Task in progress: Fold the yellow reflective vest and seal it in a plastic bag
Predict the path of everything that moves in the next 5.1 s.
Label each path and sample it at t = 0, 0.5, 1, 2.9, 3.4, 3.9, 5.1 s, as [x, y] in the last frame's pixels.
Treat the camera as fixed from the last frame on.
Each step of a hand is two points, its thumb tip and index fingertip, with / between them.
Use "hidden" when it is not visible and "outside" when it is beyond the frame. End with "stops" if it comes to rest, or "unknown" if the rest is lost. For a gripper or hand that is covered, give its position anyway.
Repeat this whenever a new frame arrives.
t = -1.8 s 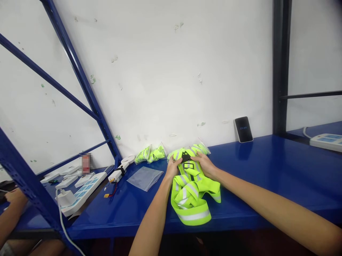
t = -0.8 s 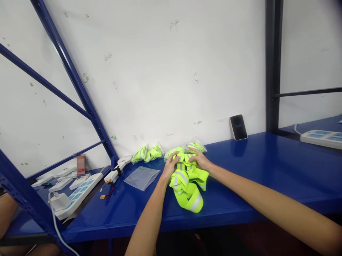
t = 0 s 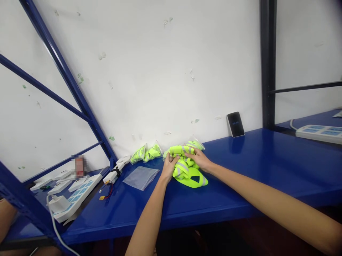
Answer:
yellow reflective vest: [186, 167] [189, 153] [193, 146] [188, 189] [189, 178] [182, 178] [192, 176]
left hand: [180, 156]/[175, 149] [186, 160]/[185, 155] [181, 163]/[182, 151] [166, 192]/[177, 178] [170, 195]/[174, 177] [177, 186]/[182, 178] [192, 164]/[187, 173]
right hand: [184, 154]/[182, 148] [195, 143]/[194, 137] [204, 136]/[205, 131] [194, 185]/[190, 179] [195, 179]/[185, 166] [187, 174]/[175, 166] [197, 157]/[191, 161]

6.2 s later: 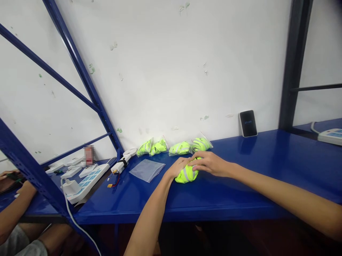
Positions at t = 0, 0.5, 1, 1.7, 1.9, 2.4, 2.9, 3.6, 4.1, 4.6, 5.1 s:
yellow reflective vest: [187, 173] [188, 172] [185, 174] [185, 170] [183, 166] [188, 154] [191, 162] [193, 169] [195, 172] [194, 170] [193, 169]
clear plastic zip bag: [147, 170] [147, 170] [147, 170] [151, 169] [149, 166] [166, 166] [167, 162] [168, 170] [170, 173] [170, 169] [172, 172]
left hand: [192, 160]/[192, 168] [186, 154]/[190, 163] [177, 149]/[179, 165] [161, 164]/[156, 166] [158, 168]/[156, 174] [182, 161]/[185, 166] [183, 163]/[184, 160] [192, 185]/[187, 157] [196, 192]/[190, 161] [196, 189]/[189, 158] [195, 188]/[189, 157]
right hand: [195, 170]/[188, 167] [193, 177]/[179, 156] [192, 179]/[179, 162] [190, 176]/[182, 163] [188, 170]/[182, 159] [193, 155]/[188, 149] [191, 163]/[189, 156] [198, 170]/[191, 162] [196, 167]/[191, 166] [193, 168]/[190, 166] [193, 161]/[193, 164]

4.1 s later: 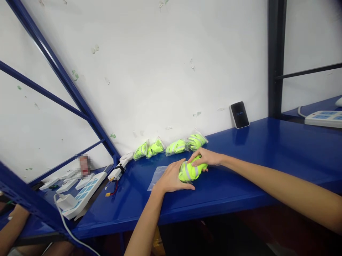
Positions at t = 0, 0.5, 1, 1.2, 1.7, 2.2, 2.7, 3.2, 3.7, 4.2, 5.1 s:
yellow reflective vest: [191, 170] [190, 169] [189, 168] [191, 168] [190, 162] [188, 161] [186, 160] [186, 165] [186, 168] [191, 165] [190, 163]
clear plastic zip bag: [163, 176] [163, 173] [164, 176] [169, 182] [169, 175] [168, 177] [169, 177] [163, 172] [161, 174] [165, 172] [164, 170]
left hand: [194, 191]/[186, 159] [193, 188]/[185, 157] [192, 186]/[185, 156] [193, 189]/[188, 156] [192, 176]/[187, 152] [190, 180]/[185, 152] [190, 174]/[184, 151] [192, 179]/[188, 154] [193, 182]/[189, 160] [195, 180]/[186, 152] [194, 174]/[187, 152]
right hand: [191, 166]/[187, 164] [189, 167]/[186, 164] [188, 160]/[188, 163] [190, 156]/[190, 160] [189, 154]/[188, 154] [188, 152]/[187, 151] [187, 152]/[185, 152] [186, 159]/[180, 156] [186, 170]/[183, 166] [189, 159]/[191, 159] [185, 160]/[181, 158]

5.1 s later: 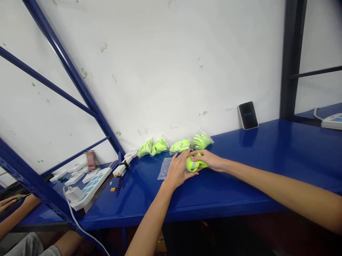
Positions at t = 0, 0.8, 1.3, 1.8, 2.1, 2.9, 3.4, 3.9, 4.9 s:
yellow reflective vest: [196, 163] [194, 162] [188, 165] [187, 164] [190, 167] [188, 163] [188, 162] [187, 164] [186, 167]
clear plastic zip bag: [169, 168] [171, 164] [174, 166] [179, 165] [184, 166] [187, 163] [188, 161] [187, 164] [188, 166]
left hand: [199, 174]/[193, 151] [195, 169]/[191, 155] [195, 170]/[190, 157] [188, 170]/[183, 156] [199, 182]/[192, 158] [195, 175]/[190, 154] [183, 160]/[182, 151] [185, 164]/[183, 153] [205, 158]/[199, 150]
right hand: [190, 160]/[187, 157] [191, 154]/[192, 157] [185, 151]/[185, 157] [191, 172]/[185, 159] [194, 171]/[192, 163] [194, 151]/[193, 154] [196, 157]/[197, 158] [197, 163]/[193, 157] [196, 158]/[200, 158]

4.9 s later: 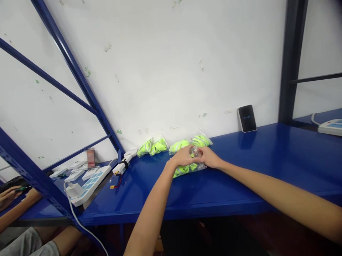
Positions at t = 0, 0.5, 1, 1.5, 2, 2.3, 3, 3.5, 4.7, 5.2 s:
yellow reflective vest: [184, 167] [179, 169] [178, 169] [187, 174] [186, 173] [190, 179] stops
clear plastic zip bag: [186, 166] [183, 168] [182, 167] [187, 174] [186, 174] [188, 180] stops
left hand: [203, 159]/[198, 150] [194, 152]/[192, 147] [193, 154]/[192, 149] [190, 151]/[188, 158] [187, 152]/[187, 156] [186, 155]/[187, 157] [185, 154]/[186, 159] [187, 155]/[187, 158] [190, 158]/[191, 161] [184, 152]/[186, 157]
right hand: [195, 158]/[199, 158] [195, 157]/[196, 159] [197, 157]/[196, 158] [192, 150]/[191, 154] [190, 153]/[195, 159] [189, 157]/[194, 160] [189, 159]/[195, 163] [190, 157]/[191, 162] [191, 160]/[193, 162] [190, 155]/[194, 161]

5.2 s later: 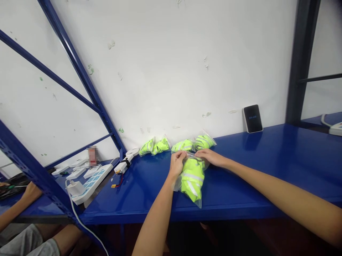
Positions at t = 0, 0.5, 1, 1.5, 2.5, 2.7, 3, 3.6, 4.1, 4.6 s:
yellow reflective vest: [192, 178] [196, 183] [199, 188] [204, 189] [211, 186] [209, 184] [211, 185] [211, 183] [208, 185] [205, 182]
clear plastic zip bag: [191, 179] [196, 184] [199, 188] [203, 189] [210, 187] [209, 184] [211, 186] [211, 184] [209, 186] [205, 183]
left hand: [187, 151]/[189, 156] [190, 161]/[191, 161] [191, 167]/[190, 170] [194, 167]/[194, 169] [197, 163]/[197, 166] [198, 164]/[197, 167] [199, 164]/[198, 168] stops
right hand: [194, 154]/[198, 161] [194, 160]/[194, 164] [193, 164]/[195, 167] [197, 165]/[198, 166] [201, 162]/[203, 165] [201, 162]/[203, 165] [199, 164]/[202, 167] stops

